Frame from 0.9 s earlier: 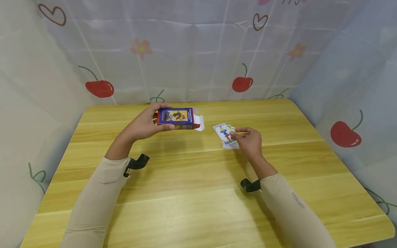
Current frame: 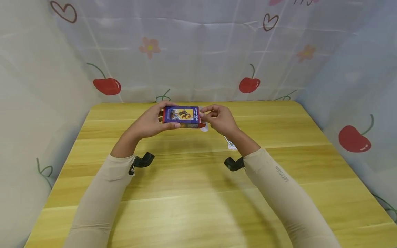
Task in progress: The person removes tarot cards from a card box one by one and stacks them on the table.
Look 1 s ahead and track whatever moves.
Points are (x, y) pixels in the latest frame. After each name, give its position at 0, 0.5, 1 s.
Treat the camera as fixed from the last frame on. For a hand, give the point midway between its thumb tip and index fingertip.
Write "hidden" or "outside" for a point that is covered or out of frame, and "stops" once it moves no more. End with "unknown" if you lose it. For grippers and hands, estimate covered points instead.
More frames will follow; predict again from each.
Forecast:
right hand: (202, 113) (202, 115) (211, 113)

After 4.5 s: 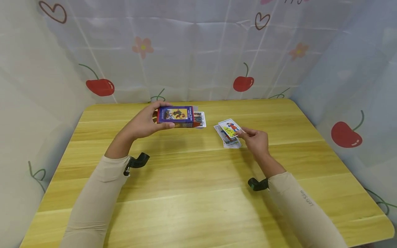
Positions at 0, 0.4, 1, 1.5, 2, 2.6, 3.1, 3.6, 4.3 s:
tarot card with red figure and yellow bush: (231, 128) (231, 133) (228, 134) (227, 139) stops
dark tarot card with red-robed figure: (198, 119) (199, 119) (199, 119) (199, 119) (200, 119) (203, 120) (207, 118) (218, 117) (228, 128)
right hand: (241, 129) (241, 135) (238, 134) (210, 112) (205, 113) (213, 116) (220, 119) (230, 122) (238, 131)

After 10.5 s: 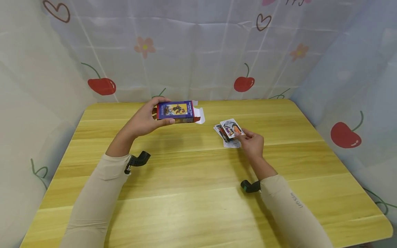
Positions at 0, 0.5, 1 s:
right hand: (240, 131) (239, 137) (232, 127)

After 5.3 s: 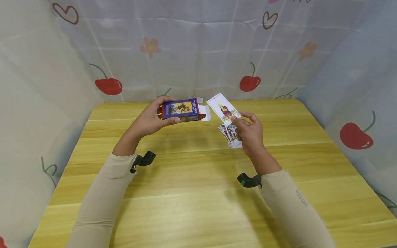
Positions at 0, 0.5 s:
white tarot card with figure in dark red: (224, 110) (238, 127)
right hand: (237, 115) (247, 129)

